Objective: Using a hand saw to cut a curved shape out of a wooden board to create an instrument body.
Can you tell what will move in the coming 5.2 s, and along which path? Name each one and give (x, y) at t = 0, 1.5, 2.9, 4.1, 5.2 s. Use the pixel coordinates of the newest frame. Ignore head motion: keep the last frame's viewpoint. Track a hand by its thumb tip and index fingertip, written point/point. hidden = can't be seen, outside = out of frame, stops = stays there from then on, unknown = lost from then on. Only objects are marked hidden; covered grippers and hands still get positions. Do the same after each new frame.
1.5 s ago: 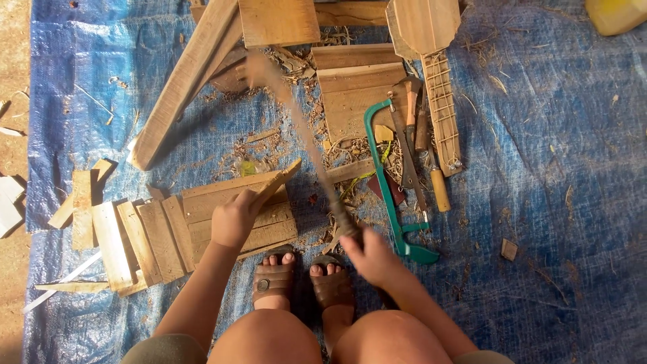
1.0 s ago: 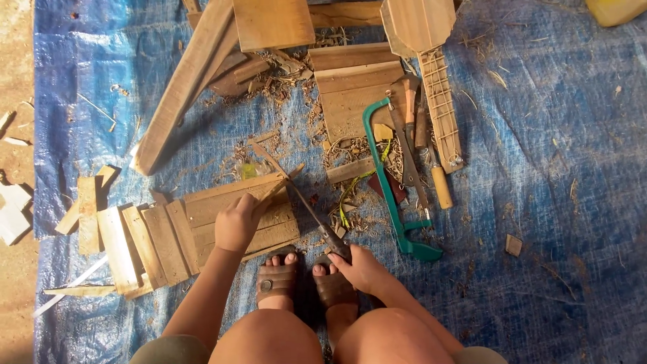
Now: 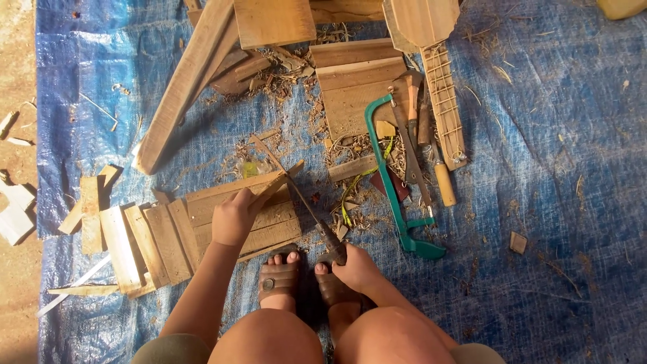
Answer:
long curved billhook knife: (308, 207) (319, 204) (310, 216) (310, 220) (346, 170)
rounded wooden board: (269, 189) (255, 186) (257, 194) (258, 198) (255, 188)
left hand: (266, 197)/(249, 204) (245, 190)/(228, 194) (252, 195)/(233, 206) stops
right hand: (334, 264)/(339, 254) (353, 244)/(349, 253) (341, 252)/(349, 261) (334, 275)/(343, 276) (373, 234)/(357, 234)

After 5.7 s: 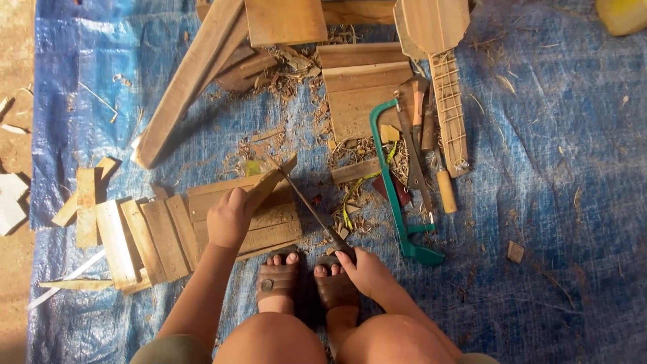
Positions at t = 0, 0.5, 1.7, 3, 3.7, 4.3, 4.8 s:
long curved billhook knife: (312, 211) (315, 215) (363, 168) (316, 213) (315, 217) (330, 203) (318, 214)
rounded wooden board: (263, 188) (264, 190) (266, 182) (265, 181) (265, 207) (261, 187) (262, 181)
left hand: (255, 194)/(240, 204) (259, 195)/(242, 201) (260, 192)/(249, 193) (254, 189)/(237, 201) (250, 194)/(235, 192) (250, 192)/(235, 198) (251, 187)/(238, 193)
right hand: (340, 257)/(349, 268) (332, 276)/(340, 276) (369, 247)/(368, 236) (343, 277)/(344, 275) (345, 276)/(350, 274) (351, 258)/(351, 252) (346, 266)/(349, 274)

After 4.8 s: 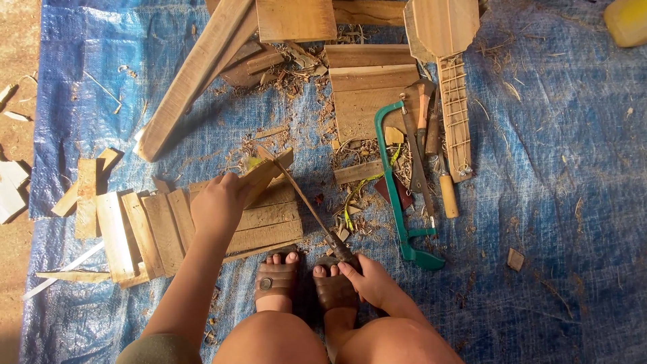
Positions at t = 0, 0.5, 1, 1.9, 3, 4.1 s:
left hand: (249, 185)/(235, 190) (199, 147)/(230, 121) (268, 180)/(227, 138) (261, 179)/(243, 185) (263, 177)/(247, 183) (262, 181)/(246, 188)
right hand: (341, 267)/(345, 274) (336, 272)/(343, 281) (336, 272)/(344, 281) (344, 265)/(348, 273) (330, 251)/(335, 260) (333, 255)/(338, 267)

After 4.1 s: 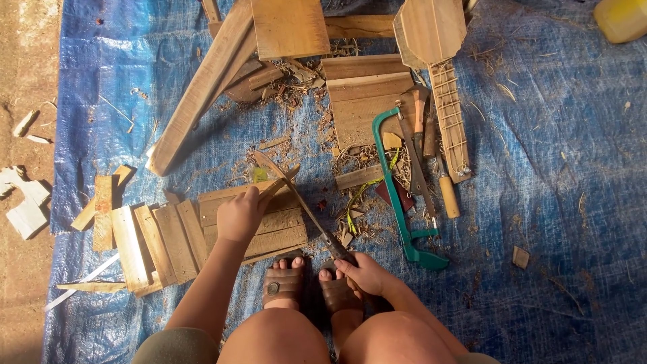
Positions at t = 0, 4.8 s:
rounded wooden board: (271, 189) (241, 197)
left hand: (266, 193)/(251, 201) (246, 197)/(230, 202)

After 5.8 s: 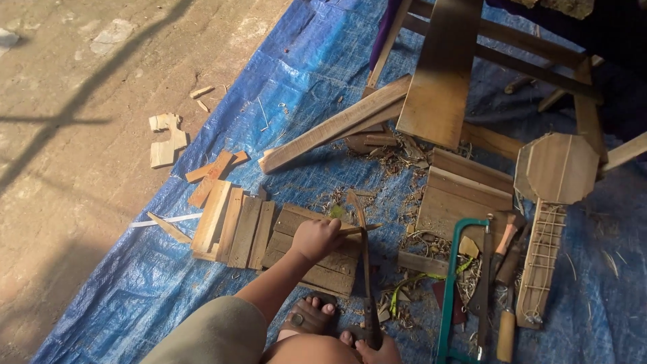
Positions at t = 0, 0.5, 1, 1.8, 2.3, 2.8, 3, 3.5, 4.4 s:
long curved billhook knife: (368, 283) (370, 278) (369, 278) (406, 268) (374, 277) (375, 281) (377, 277) (485, 255) (380, 283)
rounded wooden board: (347, 234) (352, 230) (350, 233) (347, 234) (352, 239) (353, 239) (354, 237) stops
right hand: (362, 344)/(363, 338) (364, 344)/(365, 345) (363, 348)/(365, 346) (393, 329)/(396, 322) (379, 329)/(375, 335) (368, 337)/(370, 346) (377, 341)/(380, 340) (449, 336)/(437, 328) (369, 339)/(374, 350)

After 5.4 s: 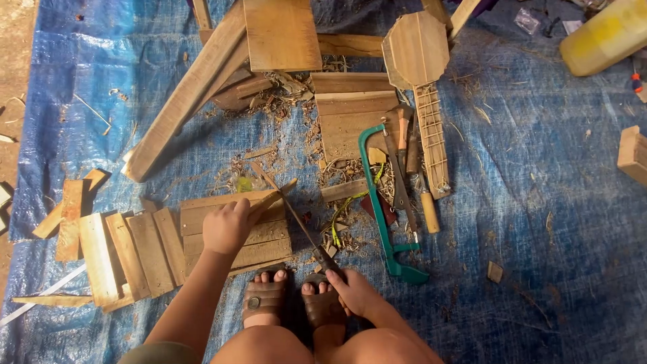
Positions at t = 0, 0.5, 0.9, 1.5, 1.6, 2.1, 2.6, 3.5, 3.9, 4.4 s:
long curved billhook knife: (306, 233) (306, 234) (306, 235) (305, 231) (308, 231) (313, 228) (314, 232) (344, 195) (314, 210) (320, 194)
left hand: (257, 206)/(240, 213) (258, 205)/(240, 215) (258, 206)/(240, 215) (260, 205)/(239, 212) (259, 203)/(242, 207) (265, 209)/(251, 213) (262, 205)/(239, 211) (249, 209)/(248, 194) (247, 196)/(236, 193) (252, 197)/(242, 198)
right hand: (329, 273)/(330, 291) (330, 269)/(325, 291) (326, 278)/(328, 291) (326, 273)/(327, 289) (329, 270)/(329, 287) (339, 276)/(348, 271) (336, 286)/(343, 282) (366, 265)/(361, 251) (343, 268)/(343, 269) (341, 255)/(334, 255)

